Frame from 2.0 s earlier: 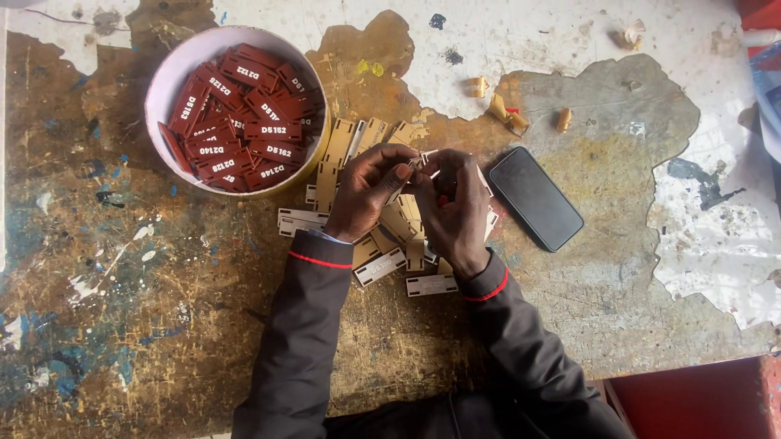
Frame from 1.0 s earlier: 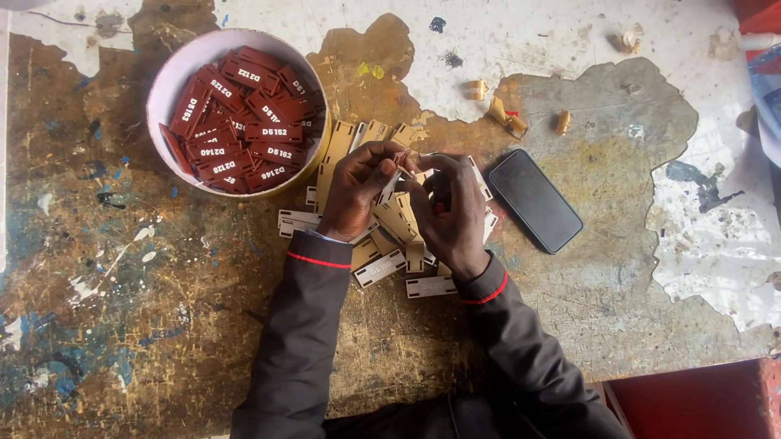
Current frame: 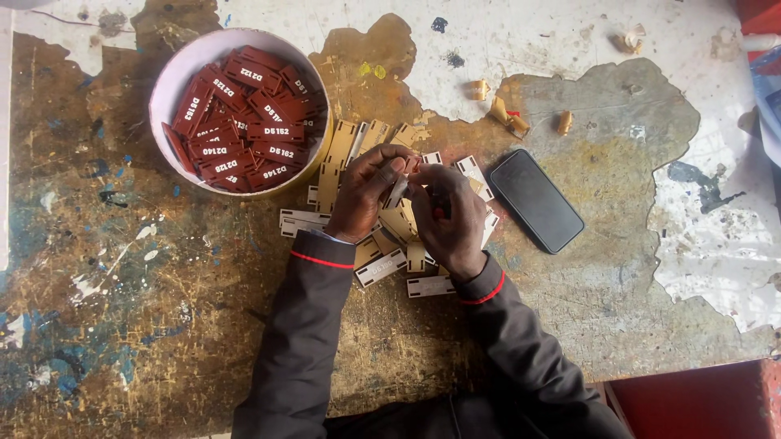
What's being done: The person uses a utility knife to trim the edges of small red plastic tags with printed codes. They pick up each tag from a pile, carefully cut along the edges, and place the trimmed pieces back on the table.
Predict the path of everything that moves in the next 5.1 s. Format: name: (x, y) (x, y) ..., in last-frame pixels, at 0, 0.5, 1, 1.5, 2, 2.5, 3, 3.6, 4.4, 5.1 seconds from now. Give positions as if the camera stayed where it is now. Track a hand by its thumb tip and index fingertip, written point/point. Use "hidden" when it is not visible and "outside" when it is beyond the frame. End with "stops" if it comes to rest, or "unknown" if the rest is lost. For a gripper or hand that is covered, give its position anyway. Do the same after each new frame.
red plastic tag printed D5 184: (402, 178) (401, 175) (400, 170) (398, 168) (397, 165) (396, 163) (394, 162) (390, 162) stops
left hand: (396, 159)/(408, 156) (396, 155)/(410, 153) (394, 154)/(410, 151) (391, 151)/(408, 149) (389, 151)/(405, 145) (386, 151)/(400, 142) (383, 150)/(397, 141) (380, 151)/(393, 140) stops

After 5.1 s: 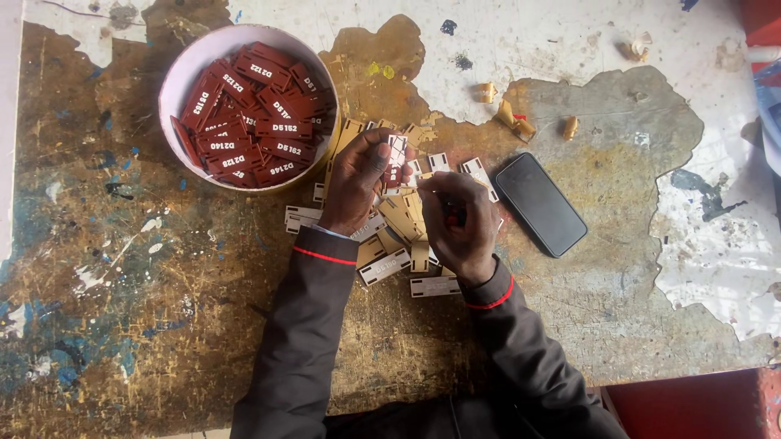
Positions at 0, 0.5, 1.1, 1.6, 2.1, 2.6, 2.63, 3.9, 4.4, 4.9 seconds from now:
red plastic tag printed D5 184: (394, 161) (390, 161) (373, 158) (372, 154) (368, 155) (374, 145) (376, 144) (409, 142) stops
teal and red utility knife: (454, 221) (455, 219) (475, 214) (516, 176) (488, 190) (460, 161) (462, 160) (420, 206) stops
curled tan backing paper strip: (422, 177) (425, 176) (479, 129) (522, 91) stops
left hand: (386, 150)/(398, 138) (382, 145)/(393, 135) (365, 139)/(375, 128) (359, 136)/(370, 124) (353, 130)/(371, 133) (380, 166)/(378, 119) (381, 164)/(378, 118) (403, 159)/(404, 124) stops
right hand: (425, 188)/(432, 179) (424, 188)/(435, 177) (476, 164)/(501, 145) (550, 113)/(575, 90) (513, 146)/(586, 128) (439, 169)/(455, 142) (442, 168)/(457, 140) (410, 207)/(412, 178) (409, 210)/(409, 181) (412, 213)/(411, 185)

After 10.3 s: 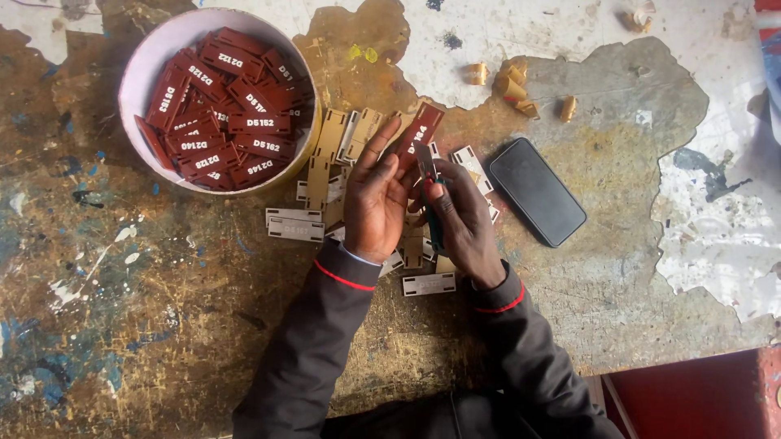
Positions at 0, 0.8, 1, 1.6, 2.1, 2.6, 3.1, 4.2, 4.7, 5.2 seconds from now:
red plastic tag printed D5 184: (417, 137) (400, 124) (397, 114) (384, 89) (392, 82) (395, 88) (396, 92) (399, 89) (408, 83) (417, 89)
teal and red utility knife: (432, 193) (443, 192) (432, 181) (449, 134) (460, 127) (462, 130) (461, 134) (468, 132) (477, 133) (489, 142)
left hand: (399, 159)/(398, 121) (392, 147)/(372, 115) (396, 134)/(376, 109) (398, 117)/(364, 75) (400, 117)/(386, 91) (401, 123)/(387, 99) (401, 125)/(387, 100) (402, 121)/(393, 101) (416, 120)/(399, 88) (429, 138)/(382, 45)
right hand: (436, 187)/(425, 163) (439, 178)/(435, 139) (432, 164)/(421, 139) (417, 122)/(418, 125) (427, 118)/(431, 115) (429, 120)/(438, 119) (426, 127)/(433, 122) (432, 122)/(438, 118) (440, 123)/(443, 122) (447, 146)/(456, 138)

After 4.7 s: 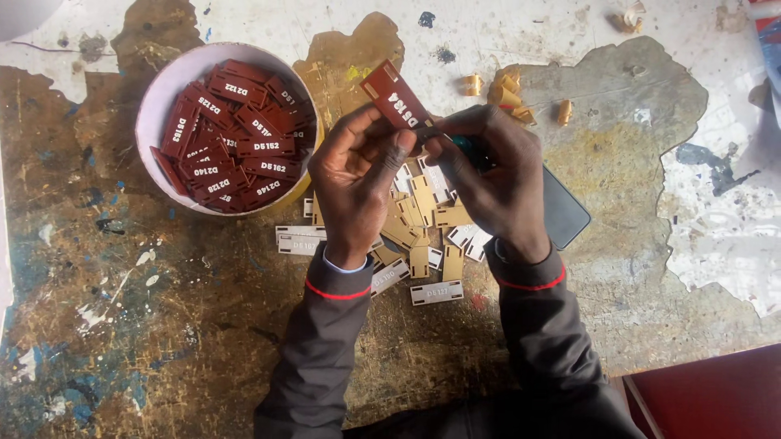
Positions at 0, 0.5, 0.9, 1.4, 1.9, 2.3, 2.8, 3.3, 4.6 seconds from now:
red plastic tag printed D5 184: (399, 104) (409, 109) (406, 117) (419, 157) (413, 153) (412, 152) (415, 158) (418, 167) (420, 175)
teal and red utility knife: (467, 146) (480, 154) (480, 155) (470, 180) (460, 192) (462, 211) (481, 194) (465, 192) (463, 196)
left hand: (410, 137)/(392, 108) (423, 153)/(373, 71) (413, 139)/(374, 78) (423, 183)/(399, 123) (418, 184)/(391, 121) (411, 175)/(391, 122) (406, 171)/(393, 125) (412, 177)/(413, 137) (416, 177)/(419, 148)
right hand: (431, 139)/(435, 138) (441, 160)/(449, 152) (440, 162)/(448, 156) (441, 176)/(439, 172) (432, 184)/(427, 179) (438, 182)/(434, 186) (466, 169)/(464, 171) (432, 178)/(443, 179) (432, 182)/(434, 183)

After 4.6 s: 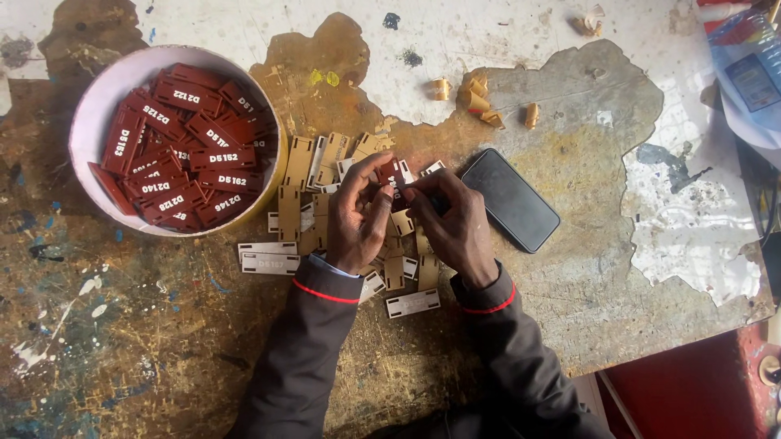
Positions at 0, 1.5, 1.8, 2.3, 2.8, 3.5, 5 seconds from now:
red plastic tag printed D5 184: (392, 184) (395, 185) (398, 183) (387, 168) (373, 155) (377, 163) (366, 163)
teal and red utility knife: (437, 205) (438, 207) (443, 203) (445, 201) (432, 203) (421, 211) (421, 200)
left hand: (388, 187)/(389, 156) (389, 187)/(392, 159) (390, 185)/(391, 154) (388, 184)/(366, 136) (396, 187)/(338, 130) (378, 186)/(348, 128) (366, 179)/(339, 140)
right hand: (405, 192)/(407, 193) (403, 192)/(405, 193) (410, 189)/(411, 190) (411, 188)/(415, 191) (403, 194)/(405, 192) (397, 210)/(388, 187) (398, 197)/(395, 171)

